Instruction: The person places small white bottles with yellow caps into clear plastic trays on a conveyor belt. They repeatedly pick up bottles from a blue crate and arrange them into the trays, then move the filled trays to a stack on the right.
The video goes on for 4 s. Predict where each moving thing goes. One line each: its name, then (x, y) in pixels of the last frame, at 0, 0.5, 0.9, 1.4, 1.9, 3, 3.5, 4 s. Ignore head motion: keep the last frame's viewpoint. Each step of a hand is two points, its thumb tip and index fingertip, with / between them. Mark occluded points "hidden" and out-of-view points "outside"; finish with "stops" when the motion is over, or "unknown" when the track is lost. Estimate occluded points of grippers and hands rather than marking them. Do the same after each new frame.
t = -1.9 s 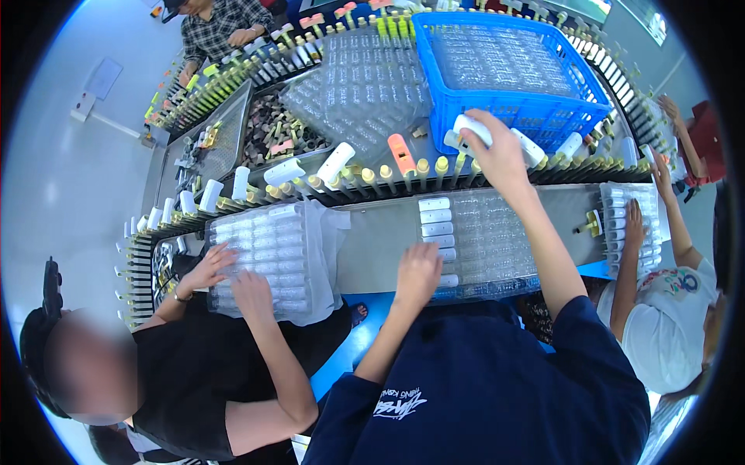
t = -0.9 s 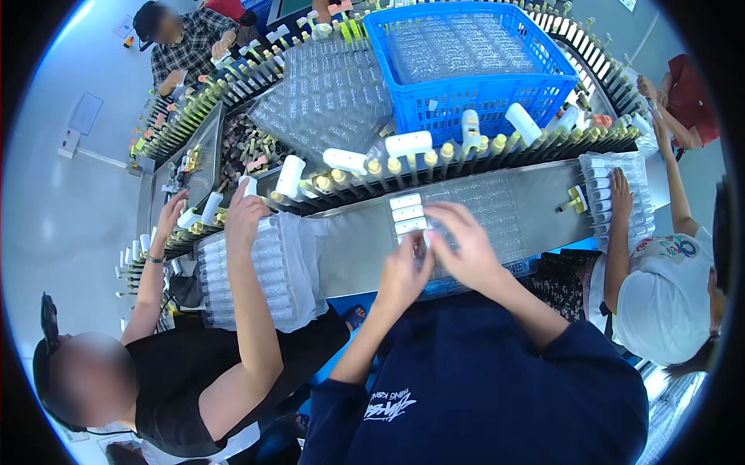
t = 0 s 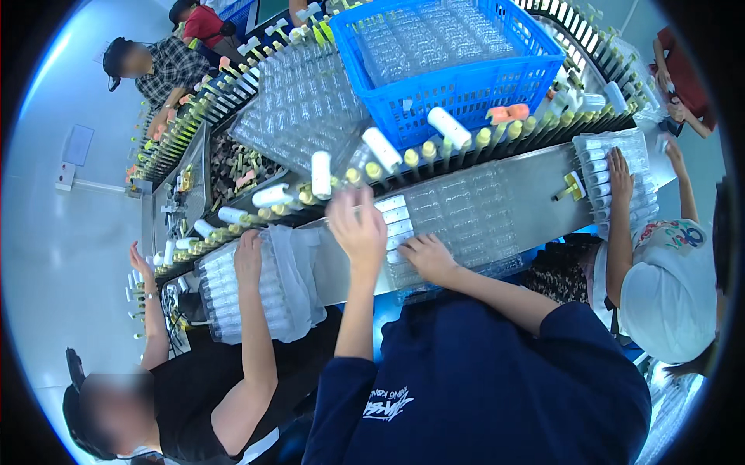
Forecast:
white plastic shell: (398, 255) (421, 214) (368, 152) (316, 178) (316, 178) hidden hidden hidden
white plastic shell: (395, 215) (395, 215) (387, 206) (348, 188) (300, 162) (215, 218) hidden hidden
left hand: (373, 205)/(365, 187) (388, 214)/(387, 200) (385, 218)/(380, 203) (361, 193)/(352, 183) (312, 161)/(302, 166) (233, 219)/(210, 223) (273, 241)/(262, 235) (394, 219)/(394, 210)
right hand: (411, 259)/(402, 251) (436, 226)/(425, 205) (383, 162)/(370, 140) (443, 158)/(432, 139) (516, 186)/(508, 178) (505, 194)/(497, 190) (407, 256)/(402, 247) (400, 245)/(392, 237)

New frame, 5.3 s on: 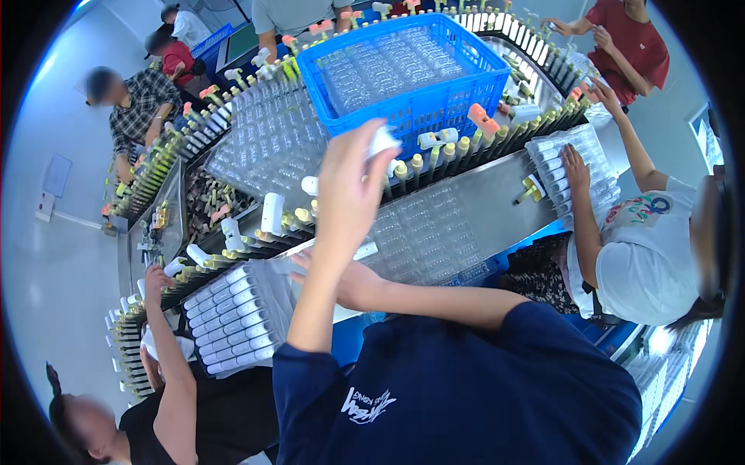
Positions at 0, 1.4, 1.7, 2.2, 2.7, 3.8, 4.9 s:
clear plastic tray: (419, 238) (419, 238) (419, 238) (393, 260) (459, 281) outside hidden
stack of filled trays: hidden hidden hidden hidden (509, 417) (509, 417) (470, 402)
white plastic shell: (365, 250) (466, 143) (381, 141) hidden hidden hidden hidden
left hand: (382, 152)/(374, 124) (359, 256)/(348, 242) (357, 276)/(346, 267) (337, 298)/(339, 293) (352, 238)/(360, 237) (323, 242)/(331, 233) (523, 339)/(518, 341)
right hand: (323, 290)/(304, 271) (470, 157)/(472, 143) (386, 156)/(392, 132) (454, 240)/(474, 213) (482, 359)/(505, 350) outside (423, 423)/(433, 407)

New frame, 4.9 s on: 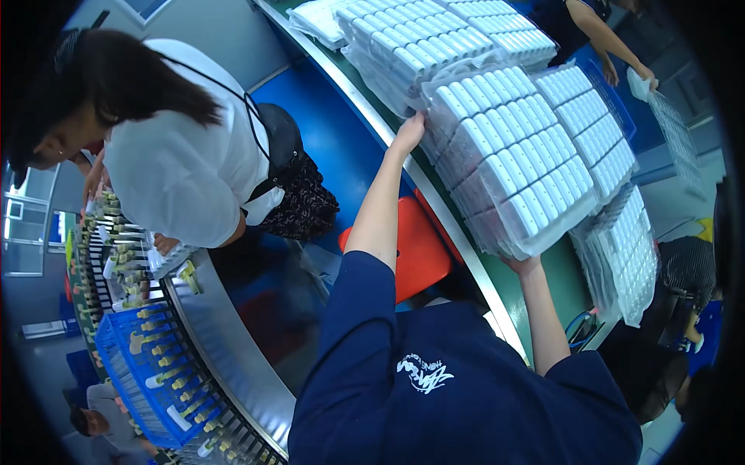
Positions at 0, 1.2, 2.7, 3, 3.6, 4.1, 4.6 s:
left hand: (422, 107)/(426, 117) (452, 96)/(449, 108) (438, 116)/(429, 133) (436, 120)/(428, 133) (441, 117)/(432, 134) (446, 130)/(446, 139) (427, 123)/(442, 138)

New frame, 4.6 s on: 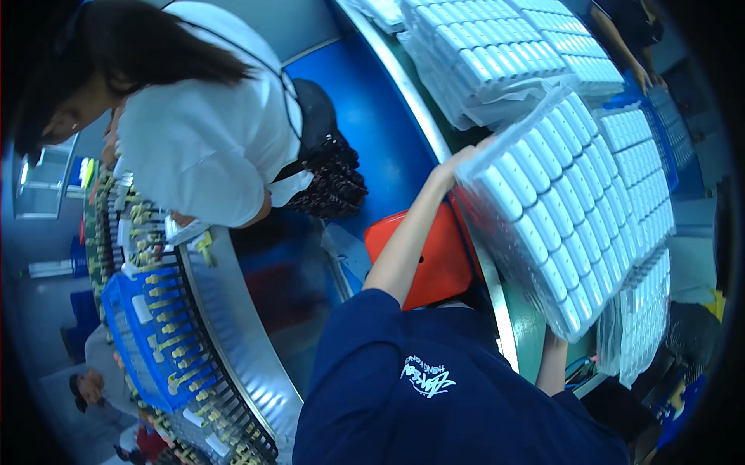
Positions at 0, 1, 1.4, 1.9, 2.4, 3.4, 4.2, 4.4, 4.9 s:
stack of filled trays: (553, 209) (354, 271) (351, 263) (340, 288) stops
white plastic shell: hidden (247, 356) (282, 349) (248, 419) (118, 344) (236, 459) hidden hidden hidden
white plastic shell: hidden (237, 128) (238, 152) (203, 191) (206, 202) (142, 92) (151, 278) (164, 320) (208, 421)
white plastic shell: hidden (275, 356) (307, 346) (283, 419) (283, 419) (283, 419) (273, 411) (275, 408) outside
white plastic shell: hidden (255, 127) (249, 152) (197, 193) stops
white plastic shell: hidden (301, 384) (328, 367) outside stops
white plastic shell: hidden (291, 121) (279, 141) (226, 183) stops
white plastic shell: hidden (334, 364) (360, 347) (339, 440) stops
white plastic shell: hidden (366, 361) (389, 339) (375, 436) stops
left hand: (486, 142)/(495, 158) (417, 382)/(411, 360) (392, 375)/(398, 362) (266, 429)/(245, 425) (142, 377)/(116, 364) (254, 441)/(215, 452) (282, 414)/(258, 411) (289, 412)/(263, 409) outside
right hand: (559, 259)/(551, 254) (362, 107)/(354, 103) (338, 128)/(338, 122) (238, 83)/(234, 85) (196, 194)/(180, 199) (132, 93)/(125, 85) (163, 294)/(130, 263) (191, 324)/(137, 312) (243, 417)/(183, 413)

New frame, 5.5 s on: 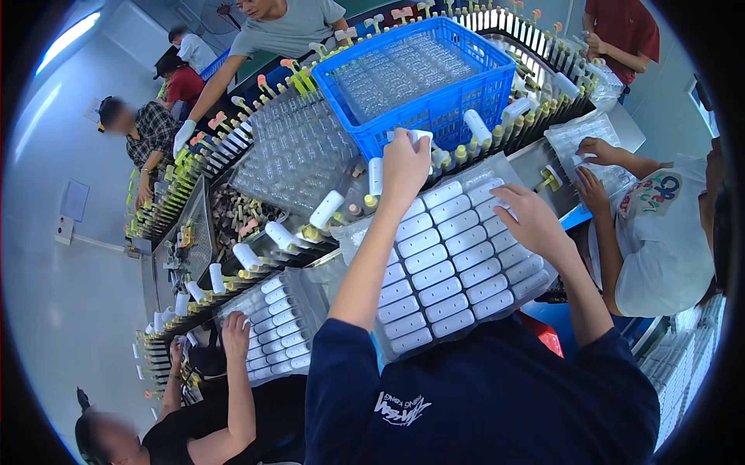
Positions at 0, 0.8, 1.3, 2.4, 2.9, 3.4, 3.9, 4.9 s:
white plastic shell: (417, 139) (348, 190) (290, 230) hidden hidden hidden hidden hidden
white plastic shell: (489, 192) (480, 193) (437, 144) hidden hidden hidden hidden hidden
white plastic shell: (378, 259) (378, 259) (378, 259) (383, 207) (369, 169) (312, 207) (266, 240) hidden
white plastic shell: (494, 207) (494, 207) (494, 207) (491, 213) (517, 186) (519, 114) (452, 143) (343, 207)
white plastic shell: (385, 277) (385, 277) (385, 277) (385, 277) (385, 277) (385, 277) (391, 275) (350, 266)
left hand: (425, 138)/(410, 138) (353, 198)/(338, 183) (358, 244)/(349, 229) (377, 220)/(370, 205) (374, 178)/(359, 172) (320, 213)/(303, 193) (386, 281)/(380, 268) (341, 277)/(336, 264)
right hand: (498, 212)/(493, 198) (488, 193)/(483, 180) (449, 144)/(435, 135) (490, 221)/(486, 207) (521, 193)/(518, 177) (519, 126)/(511, 106) (454, 155)/(442, 137) (342, 230)/(327, 200)

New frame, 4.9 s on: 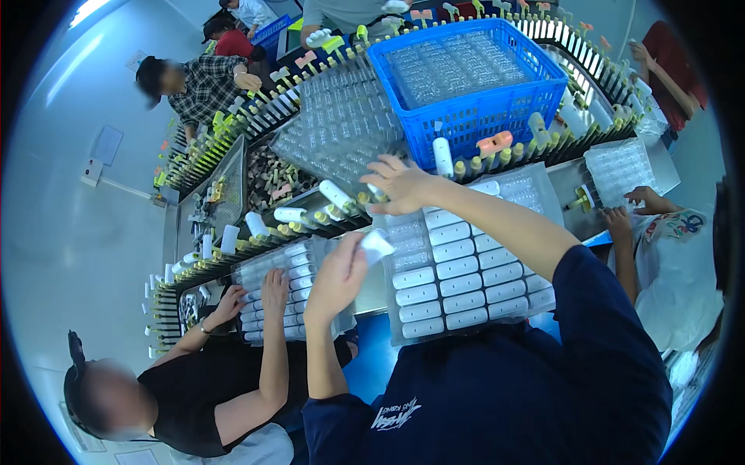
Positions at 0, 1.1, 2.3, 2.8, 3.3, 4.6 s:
white plastic shell: (375, 245) (367, 186) hidden hidden hidden hidden
white plastic shell: (413, 278) (413, 278) (414, 271) (395, 234) (523, 119) hidden
white plastic shell: hidden (486, 245) (426, 169) hidden hidden hidden
white plastic shell: hidden hidden (495, 256) (492, 250) (489, 243) (442, 153)
left hand: (364, 255)/(361, 241) (386, 194)/(371, 171) (414, 284)/(403, 262) (405, 245)/(390, 219) (529, 125)/(511, 119) (433, 218)/(433, 204)
right hand: (371, 211)/(361, 179) (484, 256)/(480, 239) (428, 182)/(417, 161) (419, 237)/(400, 215) (483, 267)/(476, 257) (425, 185)/(416, 161)

